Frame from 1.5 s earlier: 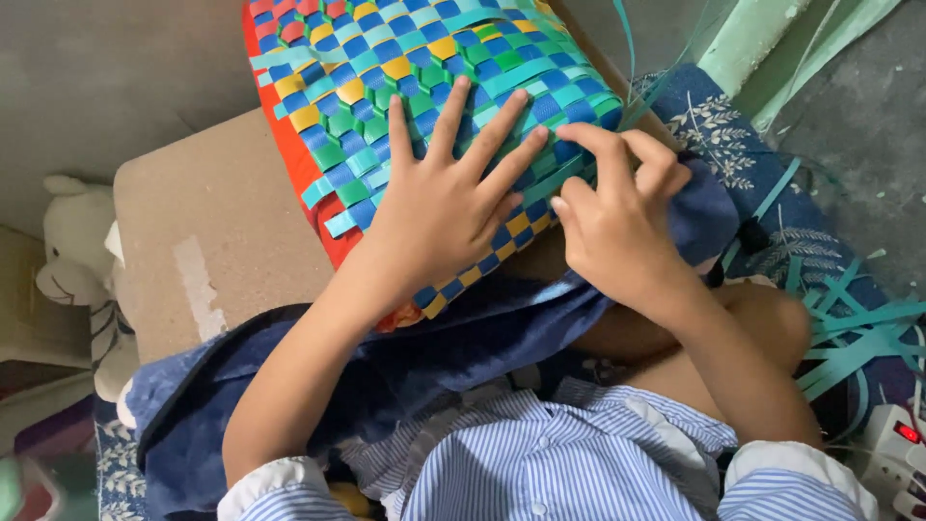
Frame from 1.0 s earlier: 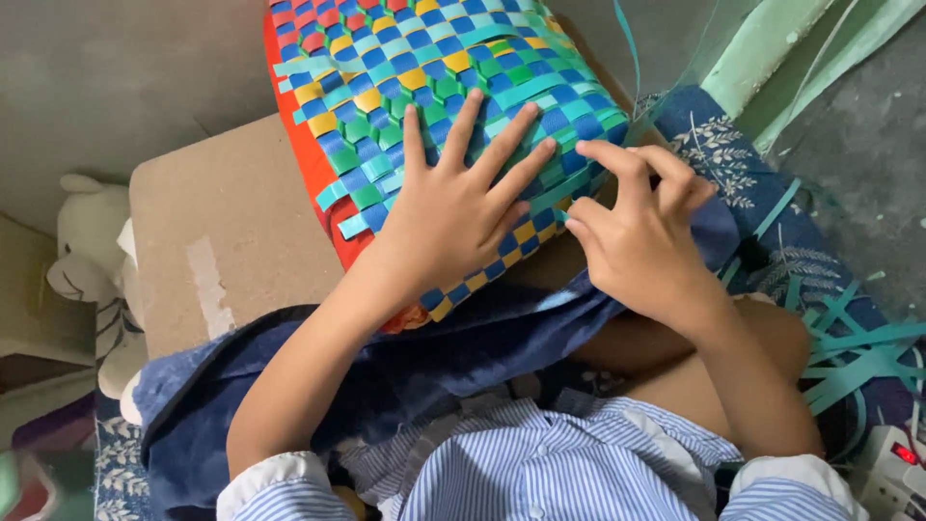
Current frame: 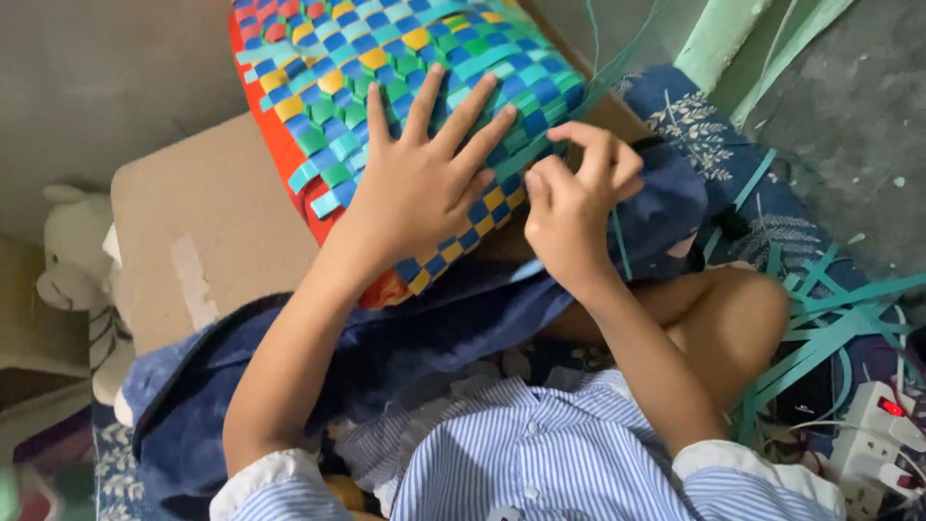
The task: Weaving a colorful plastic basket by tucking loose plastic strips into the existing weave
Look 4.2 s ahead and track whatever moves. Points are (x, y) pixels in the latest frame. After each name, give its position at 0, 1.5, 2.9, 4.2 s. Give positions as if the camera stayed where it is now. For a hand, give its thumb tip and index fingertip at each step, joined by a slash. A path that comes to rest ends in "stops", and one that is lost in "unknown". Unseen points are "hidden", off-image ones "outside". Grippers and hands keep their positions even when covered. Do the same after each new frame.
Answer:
left hand: (494, 169)/(511, 106) (485, 177)/(502, 111) (476, 126)/(469, 70) (417, 144)/(446, 143)
right hand: (530, 178)/(529, 180) (524, 189)/(599, 110) (487, 221)/(484, 222) (489, 228)/(490, 227)

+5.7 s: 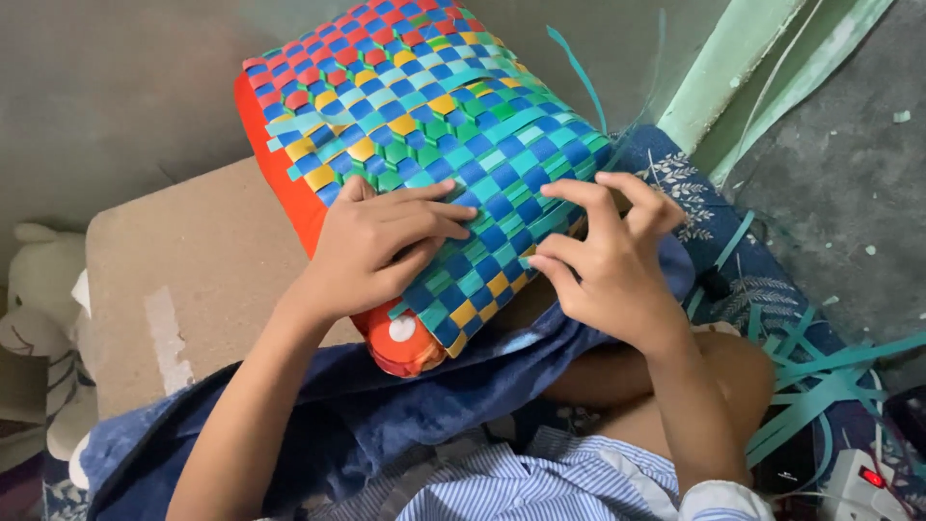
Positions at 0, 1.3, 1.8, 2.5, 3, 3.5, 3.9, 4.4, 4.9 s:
colorful woven plastic basket over an orange cushion: (422, 171) (412, 181) (410, 187) (413, 182) (414, 184) (416, 176) (413, 177) (422, 175) (424, 179)
teal plastic strip: (553, 223) (540, 238) (540, 238) (543, 233) (548, 234) (548, 225) (544, 229) (555, 225) (555, 225)
left hand: (435, 227)/(462, 238) (433, 248)/(453, 250) (426, 256)/(443, 264) (430, 253)/(444, 260) (432, 261)/(448, 267) (437, 249)/(446, 259) (435, 251)/(446, 259) (438, 248)/(453, 256) (438, 251)/(454, 256)
right hand: (526, 243)/(549, 255) (524, 255)/(538, 260) (534, 259)/(549, 263) (532, 272)/(535, 262) (533, 266)/(536, 266) (534, 272)/(555, 261) (521, 312)/(547, 254) (513, 330)/(538, 262) (525, 327)/(531, 273)

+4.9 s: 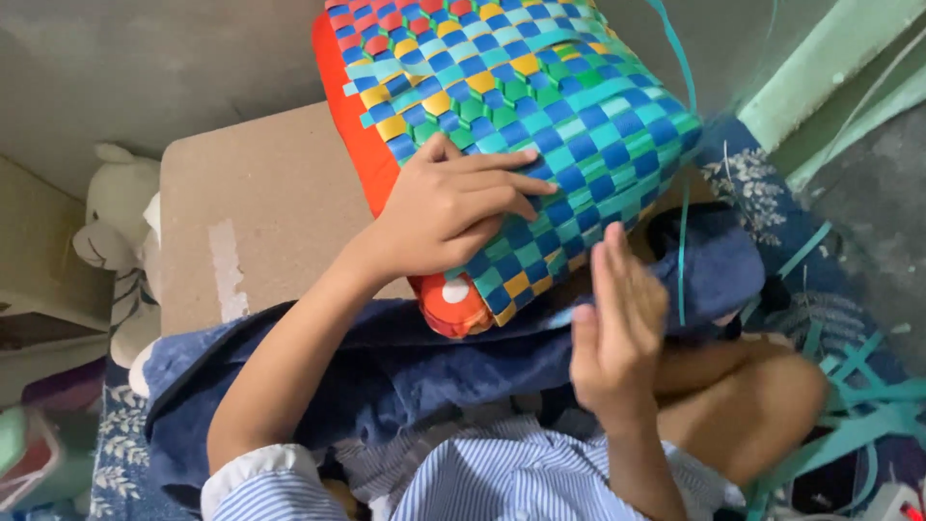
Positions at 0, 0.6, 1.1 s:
teal plastic strip: (622, 203) (610, 210) (588, 221)
left hand: (501, 210)/(516, 217) (487, 202)/(518, 223) (455, 203)/(490, 229)
right hand: (577, 299)/(593, 244) (546, 262)/(550, 261) (489, 278)/(501, 288)

